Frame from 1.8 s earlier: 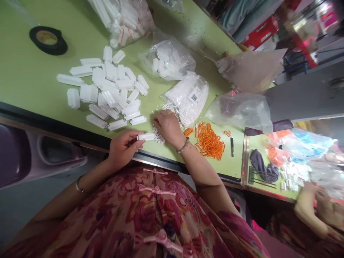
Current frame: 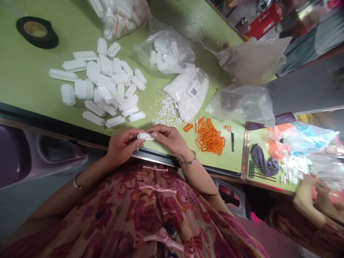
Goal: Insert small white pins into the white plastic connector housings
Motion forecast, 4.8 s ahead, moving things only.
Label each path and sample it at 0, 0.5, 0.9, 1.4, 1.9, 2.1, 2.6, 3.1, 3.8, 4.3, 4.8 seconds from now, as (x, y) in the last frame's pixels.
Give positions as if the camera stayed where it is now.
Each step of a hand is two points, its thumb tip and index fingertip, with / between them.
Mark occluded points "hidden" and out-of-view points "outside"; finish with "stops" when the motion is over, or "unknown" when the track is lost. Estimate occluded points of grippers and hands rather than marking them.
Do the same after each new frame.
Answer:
right hand: (147, 135)/(145, 135) (153, 127)/(150, 125) (152, 120)/(151, 125) (149, 132)/(150, 133) (149, 133)/(149, 136) (151, 133)/(148, 134) (152, 140)/(144, 134) (152, 119)/(153, 123) (149, 128)/(149, 131) (147, 130)/(145, 129) (157, 111)/(156, 115)

